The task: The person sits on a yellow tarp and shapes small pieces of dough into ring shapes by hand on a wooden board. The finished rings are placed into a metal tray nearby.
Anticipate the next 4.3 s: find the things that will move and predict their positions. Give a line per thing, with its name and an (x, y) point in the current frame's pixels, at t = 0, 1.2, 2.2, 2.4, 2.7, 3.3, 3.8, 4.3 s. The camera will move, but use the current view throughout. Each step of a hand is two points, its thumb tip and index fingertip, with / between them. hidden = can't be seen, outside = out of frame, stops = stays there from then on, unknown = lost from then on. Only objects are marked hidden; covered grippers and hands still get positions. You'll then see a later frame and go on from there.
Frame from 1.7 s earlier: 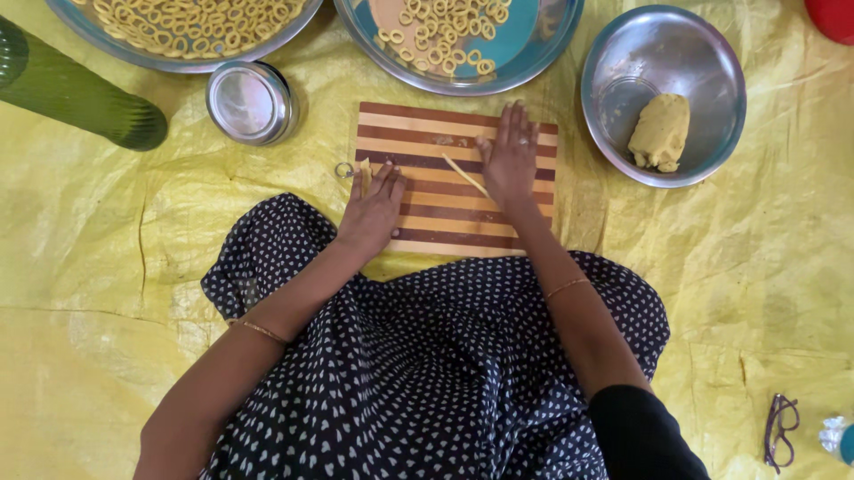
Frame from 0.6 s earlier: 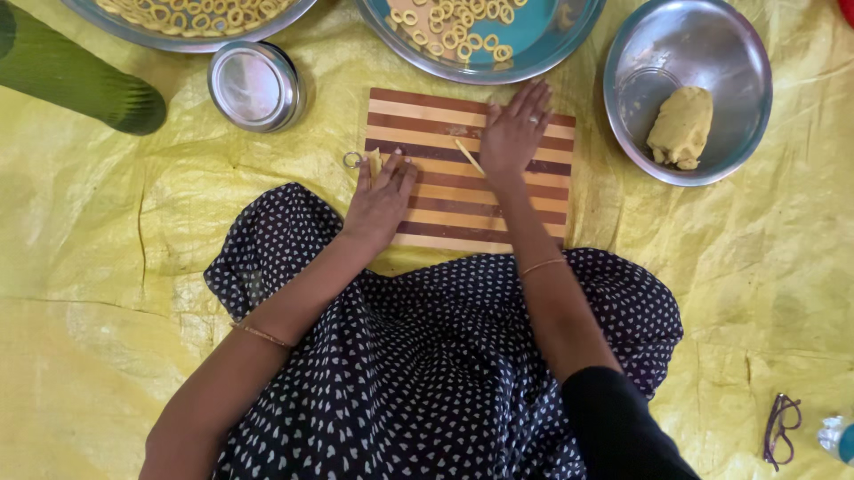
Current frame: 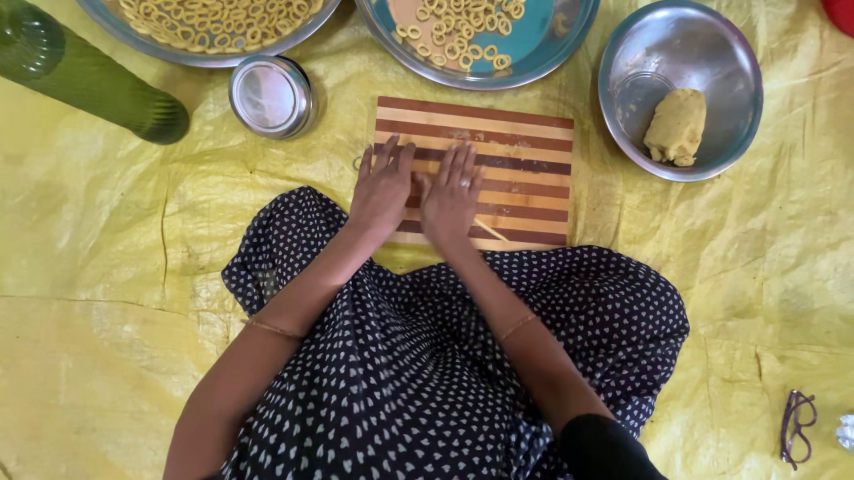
thin rolled dough strand: (482, 224) (484, 185) (489, 174) (482, 169) (476, 188) (480, 173) (479, 207) (482, 186)
left hand: (397, 187)/(408, 144) (395, 185)/(405, 141) (391, 170)/(396, 132) (380, 170)/(387, 132) (392, 175)/(400, 134) (400, 174)/(405, 136) stops
right hand: (422, 177)/(455, 149) (468, 111)/(506, 94) (488, 91)/(525, 78) (503, 93)/(544, 78) (469, 135)/(509, 117) (495, 100)/(534, 90) (443, 143)/(481, 122) (465, 114)/(501, 97)

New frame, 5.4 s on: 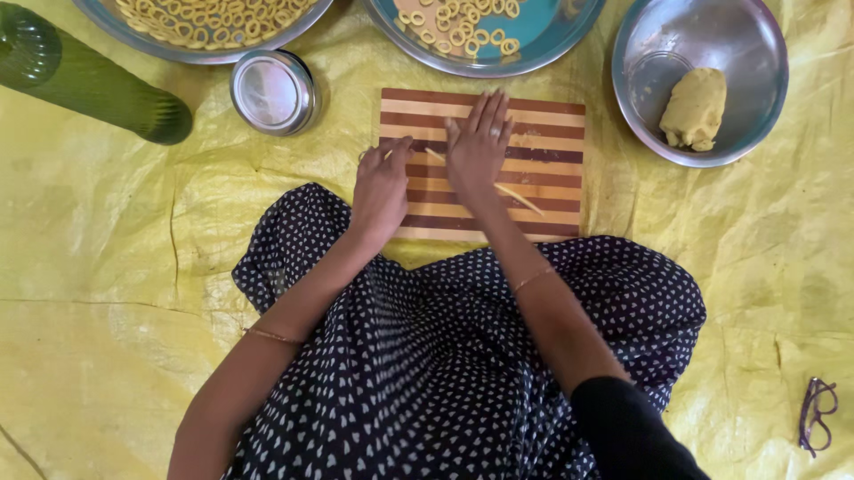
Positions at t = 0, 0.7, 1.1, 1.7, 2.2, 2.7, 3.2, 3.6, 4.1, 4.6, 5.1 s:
thin rolled dough strand: (486, 181) (479, 206) (488, 183) (476, 204) (483, 184) (465, 205) (483, 202) (488, 196) (489, 192) (493, 191) (496, 191)
left hand: (393, 177)/(403, 136) (395, 182)/(402, 137) (395, 173)/(397, 134) (396, 176)/(400, 136) (395, 173)/(397, 133) (399, 180)/(412, 141) (435, 181)/(450, 169) (447, 178)/(452, 168) (451, 183)/(458, 179) (454, 183)/(457, 179) (457, 173)/(459, 173)
right hand: (450, 118)/(488, 90) (419, 161)/(453, 129) (450, 93)/(491, 74) (408, 159)/(446, 123) (453, 102)/(494, 81) (467, 202)/(468, 194) (462, 191)/(459, 184) (488, 170)/(478, 169) (486, 173)/(481, 160) (490, 168)/(484, 156) (487, 175)/(486, 157)

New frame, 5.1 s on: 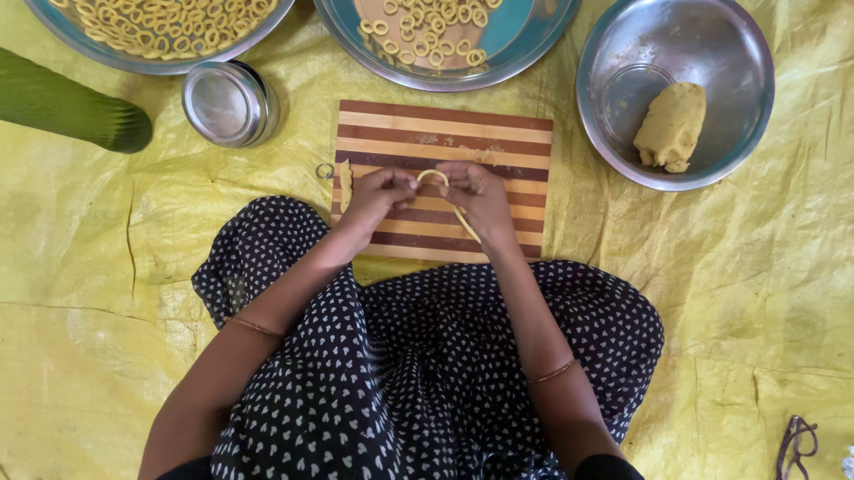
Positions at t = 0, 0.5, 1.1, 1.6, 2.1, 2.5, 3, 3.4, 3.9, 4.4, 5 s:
thin rolled dough strand: (454, 207) (440, 197) (441, 213) (442, 213) (426, 211) (414, 215) (415, 216) (415, 216) (431, 221) (447, 226) (447, 226)
small dough ring: hidden hidden (422, 184) (425, 186) (408, 170) (403, 170) (402, 168) (407, 171) (418, 201) hidden hidden
left hand: (415, 186)/(418, 186) (412, 181)/(417, 179) (420, 190)/(421, 185) (419, 194)/(424, 185) (398, 171)/(406, 170) (394, 169)/(401, 167) (396, 173)/(401, 170) (398, 174)/(405, 169) (416, 204)/(416, 196) (396, 170)/(388, 167) (361, 157)/(358, 138)
right hand: (442, 191)/(441, 172) (438, 193)/(443, 171) (432, 193)/(443, 167) (435, 194)/(445, 167) (433, 203)/(415, 193) (428, 214)/(407, 203) (431, 210)/(412, 202) (431, 208)/(413, 198) (424, 216)/(413, 194) (410, 281)/(396, 278) (440, 200)/(438, 191)

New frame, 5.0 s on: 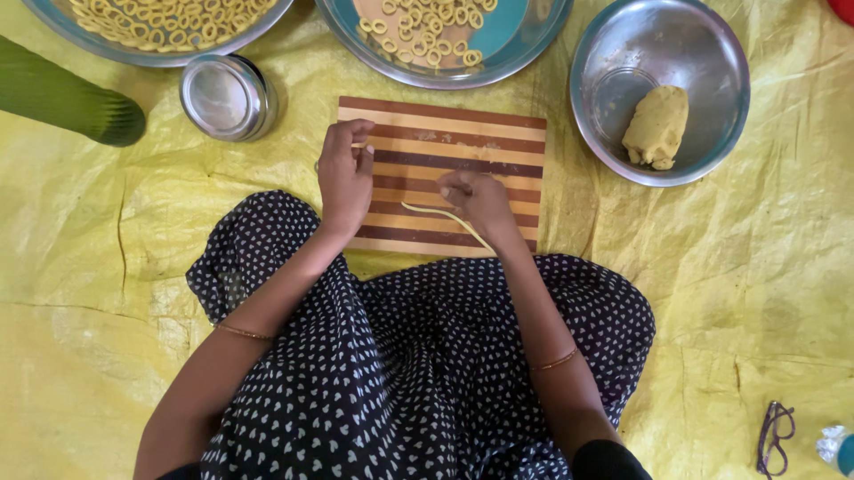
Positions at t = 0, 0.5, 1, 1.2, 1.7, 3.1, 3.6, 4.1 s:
thin rolled dough strand: (452, 216) (450, 211) (450, 208) (450, 198) (437, 199) (429, 185) (428, 197) (435, 190)
left hand: (369, 146)/(368, 127) (399, 202)/(403, 194) (401, 191)/(406, 183) (401, 185)/(403, 183) (400, 188)/(403, 189) (407, 171)/(413, 173) (411, 180)/(416, 175) (412, 178)/(416, 173)
right hand: (443, 191)/(441, 183) (486, 244)/(494, 229) (489, 218)/(490, 211) (497, 201)/(493, 198) (464, 204)/(461, 199) (439, 196)/(436, 186) (431, 198)/(423, 192) (442, 186)/(428, 184)

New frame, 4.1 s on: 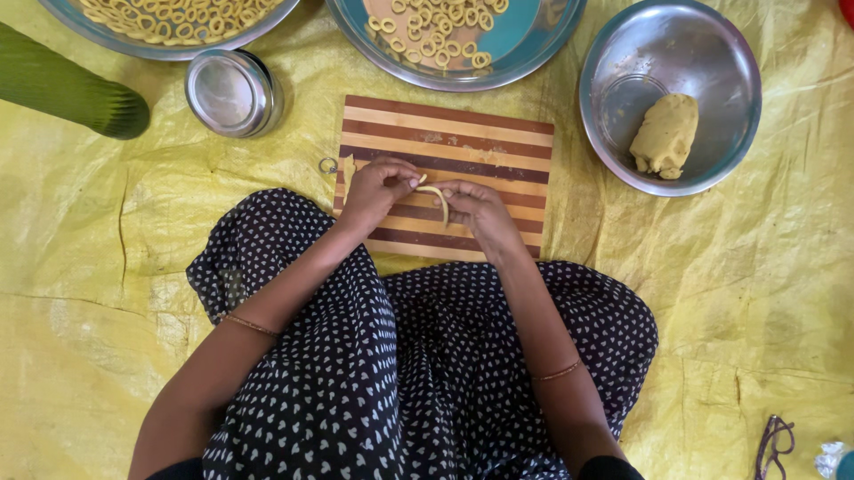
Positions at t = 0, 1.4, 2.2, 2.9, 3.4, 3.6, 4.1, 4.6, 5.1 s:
thin rolled dough strand: (439, 195) (428, 207) (416, 232) (416, 232) (416, 232) (418, 231) (442, 216) (454, 217) (451, 196)
small dough ring: (420, 180) (410, 163) (418, 166) hidden hidden hidden hidden hidden hidden
left hand: (416, 182)/(420, 178) (397, 166)/(404, 164) (414, 176)/(417, 169) (408, 162)/(403, 156) (382, 153)/(382, 136) (396, 167)/(400, 158) (414, 206)/(419, 194) (409, 202)/(403, 198) (405, 201)/(401, 199)
right hand: (446, 191)/(432, 189) (427, 205)/(419, 202) (429, 206)/(427, 194) (429, 234)/(420, 236) (443, 228)/(444, 217) (441, 242)/(444, 230) (472, 216)/(471, 214) (466, 178)/(495, 155) (462, 126)/(496, 92)

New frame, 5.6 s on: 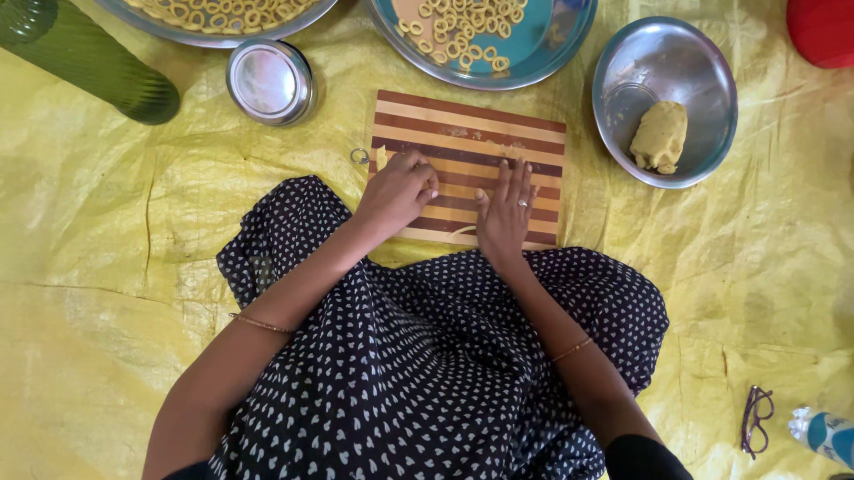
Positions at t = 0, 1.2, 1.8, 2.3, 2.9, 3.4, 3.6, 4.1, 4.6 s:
thin rolled dough strand: (471, 228) (461, 206) (471, 224) (470, 198) (481, 231) (480, 204) (479, 214) (476, 211) (462, 201)
right hand: (478, 190)/(503, 163) (458, 145)/(485, 118) (487, 190)/(507, 157) (473, 128)/(497, 102) (444, 204)/(461, 170) (435, 138)/(458, 106) (429, 167)/(448, 131) (424, 167)/(441, 128) (484, 215)/(477, 198)

